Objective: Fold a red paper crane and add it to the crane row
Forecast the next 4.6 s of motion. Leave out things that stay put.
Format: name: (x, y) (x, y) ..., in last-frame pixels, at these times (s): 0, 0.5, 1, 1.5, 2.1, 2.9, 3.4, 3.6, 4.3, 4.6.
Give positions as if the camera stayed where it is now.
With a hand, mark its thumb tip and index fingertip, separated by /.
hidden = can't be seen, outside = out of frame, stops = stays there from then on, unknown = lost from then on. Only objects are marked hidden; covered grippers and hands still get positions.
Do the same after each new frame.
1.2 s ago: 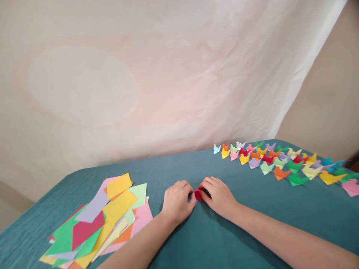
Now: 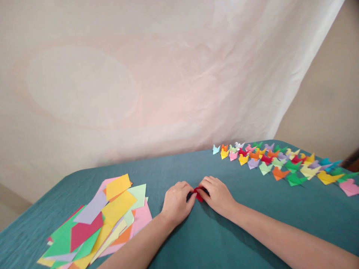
left hand: (194, 194)/(195, 194) (196, 192)/(194, 193) (197, 193)/(195, 190) (199, 193)/(200, 188) (198, 192)/(199, 188) (196, 191)/(199, 189) (197, 193)/(195, 195) stops

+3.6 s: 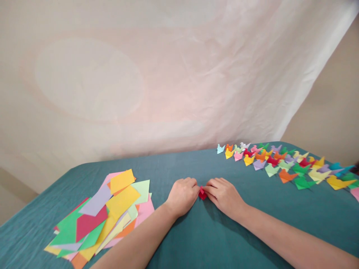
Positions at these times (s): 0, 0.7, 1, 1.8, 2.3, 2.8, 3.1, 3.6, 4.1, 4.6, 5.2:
left hand: (200, 191)/(197, 194) (198, 191)/(199, 192) (199, 191)/(197, 193) (192, 190)/(202, 189) (192, 191)/(202, 190) (192, 191)/(205, 188) (193, 192)/(205, 190) stops
right hand: (206, 191)/(204, 193) (206, 192)/(204, 193) (206, 191)/(205, 193) (206, 194)/(201, 193) (206, 195)/(200, 193) (209, 196)/(201, 194) (209, 198)/(200, 195) (212, 200)/(199, 197) (220, 205)/(200, 202) (225, 200)/(201, 196) (223, 205)/(202, 206)

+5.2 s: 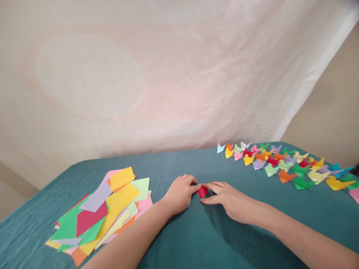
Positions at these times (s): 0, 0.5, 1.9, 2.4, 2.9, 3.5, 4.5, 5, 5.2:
left hand: (194, 192)/(202, 189) (194, 192)/(201, 190) (199, 185)/(201, 184) (199, 188)/(201, 189) (204, 193)/(204, 190) (196, 191)/(202, 189) (201, 193)/(204, 188) stops
right hand: (222, 203)/(200, 204) (209, 187)/(206, 187) (203, 188)/(204, 192) (207, 189)/(204, 191) (208, 189)/(207, 195) (204, 191)/(201, 193) (211, 190)/(207, 189) stops

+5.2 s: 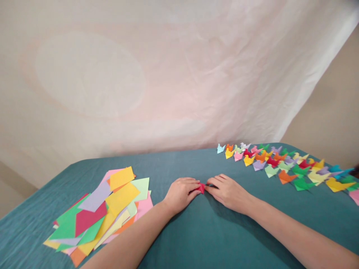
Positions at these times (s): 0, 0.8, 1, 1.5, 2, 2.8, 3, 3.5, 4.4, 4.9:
left hand: (201, 192)/(204, 187) (199, 191)/(203, 183) (198, 191)/(202, 182) (196, 189)/(201, 182) (199, 188)/(202, 183) (198, 188)/(202, 184) (199, 187)/(202, 184) (198, 187)/(201, 184) (196, 188)/(200, 178) (199, 184)/(200, 180)
right hand: (210, 191)/(206, 190) (208, 194)/(201, 190) (207, 194)/(200, 190) (204, 196)/(199, 189) (209, 182)/(204, 180) (205, 184)/(200, 182) (204, 185)/(201, 186) (203, 184)/(200, 186) (200, 184)/(199, 185) (199, 184)/(200, 185)

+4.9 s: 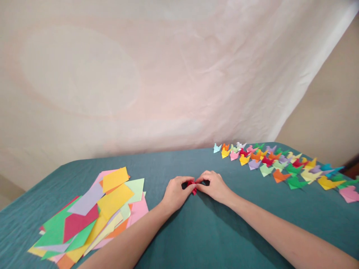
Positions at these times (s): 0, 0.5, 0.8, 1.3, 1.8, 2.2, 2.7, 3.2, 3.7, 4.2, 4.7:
left hand: (194, 185)/(196, 180) (194, 185)/(198, 183) (194, 184)/(199, 184) (193, 185)/(200, 185) (193, 185)/(199, 186) (194, 187)/(199, 187) (193, 189)/(200, 186) (194, 193)/(200, 187) (194, 195)/(201, 188) (194, 198)/(200, 189) (195, 199)/(200, 189)
right hand: (195, 185)/(195, 185) (196, 185)/(195, 185) (196, 185)/(195, 185) (203, 183)/(197, 184) (204, 194)/(196, 194) (202, 195)/(196, 195) (200, 197)/(195, 193) (200, 196)/(196, 195) (201, 196)/(195, 193) (201, 193)/(198, 192) (201, 195)/(197, 190)

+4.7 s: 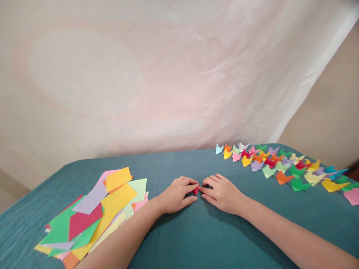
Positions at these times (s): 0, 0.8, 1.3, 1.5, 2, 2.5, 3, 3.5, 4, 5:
left hand: (198, 199)/(203, 190) (197, 197)/(203, 189) (194, 194)/(203, 188) (194, 193)/(203, 188) (195, 195)/(203, 189) (195, 196)/(202, 190) (195, 197)/(202, 193) (195, 196)/(202, 191) (194, 194)/(202, 188) (189, 195)/(201, 191)
right hand: (204, 195)/(200, 190) (207, 190)/(203, 190) (207, 192)/(201, 193) (208, 192)/(200, 193) (208, 192)/(198, 193) (207, 194)/(197, 195) (203, 197)/(196, 200) (209, 188)/(196, 190) (209, 189)/(196, 190) (209, 187)/(198, 187)

